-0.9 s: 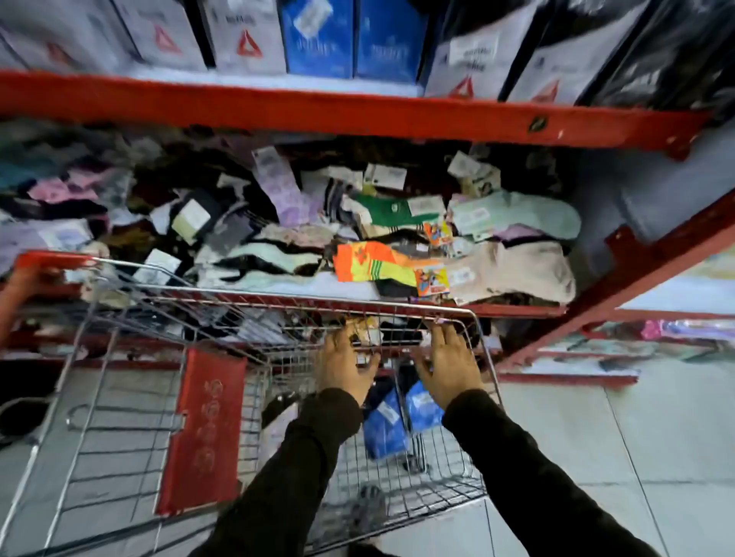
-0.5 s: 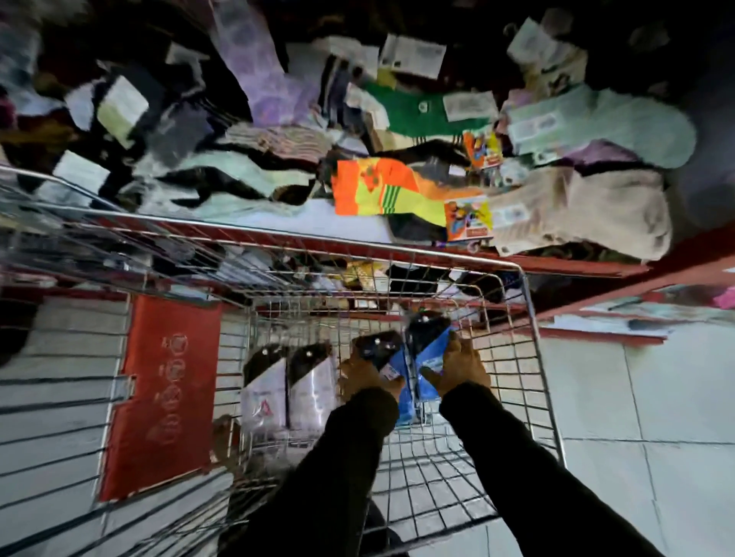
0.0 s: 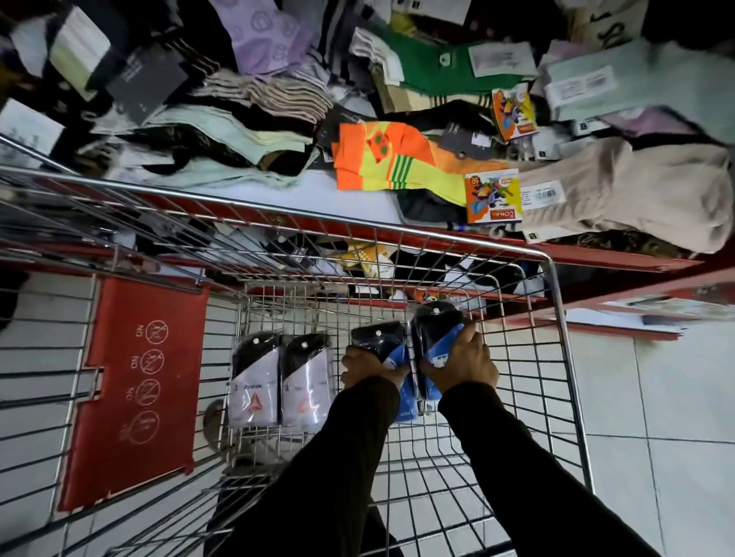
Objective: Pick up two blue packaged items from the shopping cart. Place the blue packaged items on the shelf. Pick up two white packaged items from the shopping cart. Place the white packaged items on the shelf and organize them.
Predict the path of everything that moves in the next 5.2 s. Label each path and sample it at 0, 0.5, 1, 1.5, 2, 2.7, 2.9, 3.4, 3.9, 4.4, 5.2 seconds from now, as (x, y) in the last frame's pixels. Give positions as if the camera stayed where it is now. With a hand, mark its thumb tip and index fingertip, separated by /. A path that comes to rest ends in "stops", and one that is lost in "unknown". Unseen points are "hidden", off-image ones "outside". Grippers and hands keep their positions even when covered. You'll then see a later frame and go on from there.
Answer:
blue and black sock pack: (385, 368) (345, 345) hidden hidden hidden hidden hidden hidden hidden hidden hidden
blue and black sock pack: (439, 348) (451, 339) hidden hidden hidden hidden hidden hidden hidden hidden hidden
white and black Reebok sock pack: (255, 381) (255, 381) (255, 381) (255, 381) (255, 381) (255, 381) (255, 381) (252, 373) (250, 367) (193, 332) hidden
white and black Reebok sock pack: (307, 382) (307, 382) (307, 382) (307, 382) (307, 382) (307, 382) (307, 382) (301, 374) (304, 367) (314, 332) hidden
left hand: (411, 366)/(359, 355) (385, 349)/(306, 319) unknown
right hand: (418, 360)/(473, 323) (409, 361)/(506, 314) unknown

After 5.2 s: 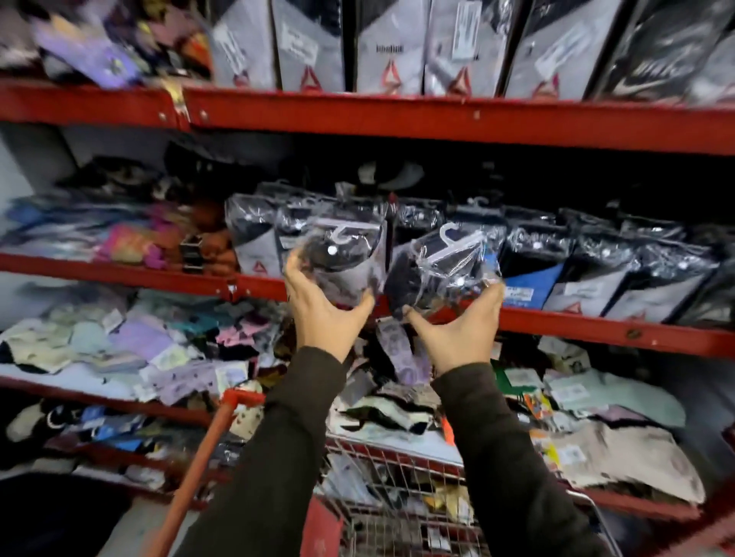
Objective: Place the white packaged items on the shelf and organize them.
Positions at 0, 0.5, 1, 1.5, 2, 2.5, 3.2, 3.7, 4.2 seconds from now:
white and black Reebok sock pack: (343, 260) (348, 245) (357, 245) (355, 249) (363, 251) stops
white and black Reebok sock pack: (446, 270) (412, 251) (408, 249) (412, 253) (419, 255) stops
left hand: (368, 294)/(307, 255) (376, 276)/(319, 234) (364, 272)/(336, 207) (365, 272)/(382, 210) (413, 277)/(409, 183) (472, 284)/(496, 204) (477, 278)/(496, 206) (418, 277)/(437, 209) (485, 204)/(495, 151)
right hand: (408, 308)/(482, 277) (380, 281)/(439, 261) (425, 264)/(455, 219) (402, 280)/(402, 213) (434, 278)/(453, 194) (513, 295)/(527, 216) (505, 288)/(525, 210) (473, 278)/(486, 214) (534, 179)/(545, 139)

